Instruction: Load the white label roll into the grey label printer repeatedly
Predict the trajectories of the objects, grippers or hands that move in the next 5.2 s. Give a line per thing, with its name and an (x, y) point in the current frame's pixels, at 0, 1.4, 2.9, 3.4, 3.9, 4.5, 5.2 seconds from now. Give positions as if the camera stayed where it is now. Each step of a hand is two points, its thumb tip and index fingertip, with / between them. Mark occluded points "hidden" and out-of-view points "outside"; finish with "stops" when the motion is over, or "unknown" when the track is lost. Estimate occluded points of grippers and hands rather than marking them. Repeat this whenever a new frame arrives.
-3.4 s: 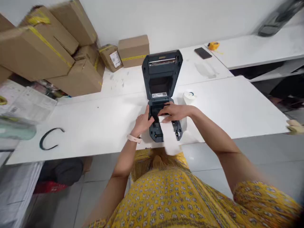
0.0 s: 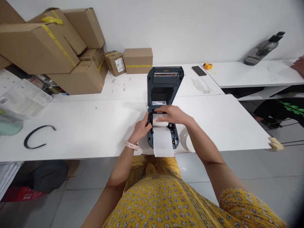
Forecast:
grey label printer: (162, 112) (163, 124) (164, 125) (163, 124) (165, 124) (165, 123) (162, 111)
left hand: (149, 123)/(148, 111) (158, 133)/(153, 122) (167, 150)/(169, 163) (141, 143)/(146, 150) (147, 143)/(147, 131) (150, 143)/(147, 129) (152, 124)/(148, 115)
right hand: (155, 120)/(154, 112) (173, 134)/(174, 123) (174, 139)/(170, 130) (167, 138)/(162, 132) (180, 140)/(180, 125) (180, 143)/(182, 126) (175, 62)/(174, 54)

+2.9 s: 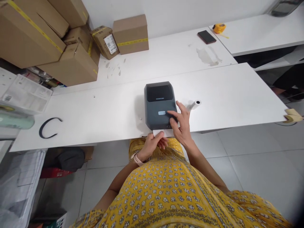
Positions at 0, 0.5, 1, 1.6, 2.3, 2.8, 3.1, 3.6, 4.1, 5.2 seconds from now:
grey label printer: (160, 106) (159, 105) (160, 105) (161, 104) (159, 92) stops
large white label roll: hidden hidden hidden hidden (159, 101) (158, 101) (159, 102) (181, 87) (187, 84) (183, 87)
small white label roll: (196, 104) (196, 104) (196, 104) (196, 104) (196, 104) (196, 104) (196, 104) (196, 104) (196, 104) (162, 102)
left hand: (164, 131)/(168, 143) (139, 126)/(145, 132) (144, 125)/(143, 115) (147, 125)/(144, 112) (149, 107)/(145, 99) (149, 107)/(146, 100) stops
right hand: (171, 119)/(166, 110) (164, 119)/(159, 114) (176, 119)/(176, 104) (176, 123)/(179, 105) (165, 22)/(164, 12) (154, 96)/(152, 92) (155, 108)/(150, 95) (183, 99)/(169, 80) (186, 92)/(181, 78) (162, 108)/(159, 104)

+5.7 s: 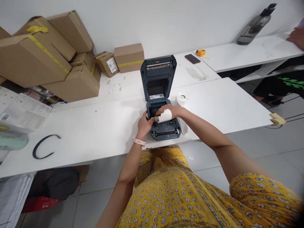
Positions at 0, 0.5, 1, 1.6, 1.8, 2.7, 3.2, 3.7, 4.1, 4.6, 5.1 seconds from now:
grey label printer: (160, 101) (160, 101) (160, 101) (160, 100) (161, 103) (163, 116) (163, 117) (164, 116) (163, 116) (165, 113) (163, 106)
left hand: (153, 118)/(150, 112) (153, 122)/(154, 112) (168, 130)/(166, 133) (168, 142)/(172, 142) (166, 142)/(171, 142) (166, 141)/(161, 132) (162, 148)/(160, 145) (171, 140)/(170, 150) (155, 140)/(160, 151) (150, 135)/(151, 125) (149, 117)/(146, 110)
right hand: (159, 119)/(159, 119) (161, 117)/(159, 116) (161, 119)/(161, 119) (170, 43)/(158, 47) (175, 63)/(162, 67) (173, 129)/(178, 117) (177, 131)/(175, 118) (179, 130)/(172, 120) (169, 129)/(164, 124) (185, 130)/(185, 115) (181, 95)/(179, 75)

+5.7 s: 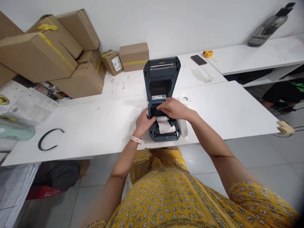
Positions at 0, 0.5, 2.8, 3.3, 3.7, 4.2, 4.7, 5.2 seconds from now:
grey label printer: (162, 103) (162, 104) (162, 105) (158, 103) (160, 103) (162, 105) (167, 107) (165, 119)
large white label roll: (183, 101) (183, 101) (177, 98) (158, 112) (159, 113) (162, 114) stops
small white label roll: (162, 118) (162, 119) (199, 113) stops
left hand: (155, 117)/(149, 109) (152, 118)/(150, 110) (150, 118)/(149, 109) (150, 118)/(151, 110) (150, 118)/(151, 110) (166, 144)/(165, 128) (170, 146)/(172, 147) (154, 135)/(146, 124)
right hand: (162, 108)/(157, 109) (160, 121)/(160, 120) (180, 106)/(171, 98) (161, 120)/(156, 110) (159, 121)/(156, 110) unknown

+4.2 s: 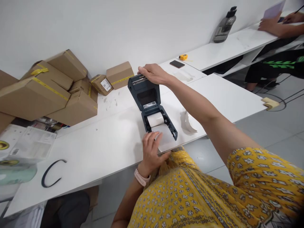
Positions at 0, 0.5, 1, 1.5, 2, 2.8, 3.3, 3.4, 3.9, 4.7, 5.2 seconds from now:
grey label printer: (153, 111) (155, 112) (158, 123) (158, 123) (158, 123) (157, 123) (158, 124) (157, 122) (157, 118) (154, 110) (153, 109)
left hand: (166, 147)/(161, 132) (170, 148)/(173, 149) (152, 141)/(142, 132) (154, 135)/(150, 129) (154, 144)/(149, 141) (153, 147)/(158, 155) (151, 142)/(145, 132) (150, 142)/(145, 132) (139, 129)/(135, 118) (148, 127)/(145, 121) (147, 128)/(147, 122)

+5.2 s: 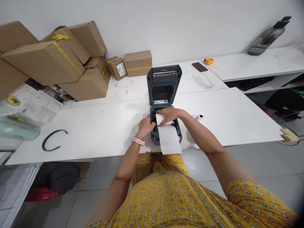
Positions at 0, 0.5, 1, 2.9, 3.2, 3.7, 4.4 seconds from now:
grey label printer: (164, 107) (164, 107) (163, 108) (164, 108) (164, 107) (164, 107) (167, 119)
large white label roll: (163, 118) (191, 108) (189, 105) stops
small white label roll: (199, 118) (199, 118) (199, 118) (165, 119) (166, 123) (164, 123) hidden
left hand: (153, 123)/(153, 118) (152, 123)/(153, 117) (152, 124)/(152, 116) (155, 124)/(154, 113) (165, 129)/(164, 128) (168, 143)/(170, 144) (164, 148)/(167, 147)
right hand: (160, 126)/(155, 115) (197, 115)/(183, 101) (192, 111)/(184, 101) (164, 122)/(159, 118) (163, 122)/(163, 122) (161, 116)/(161, 116) (181, 124)/(172, 115)

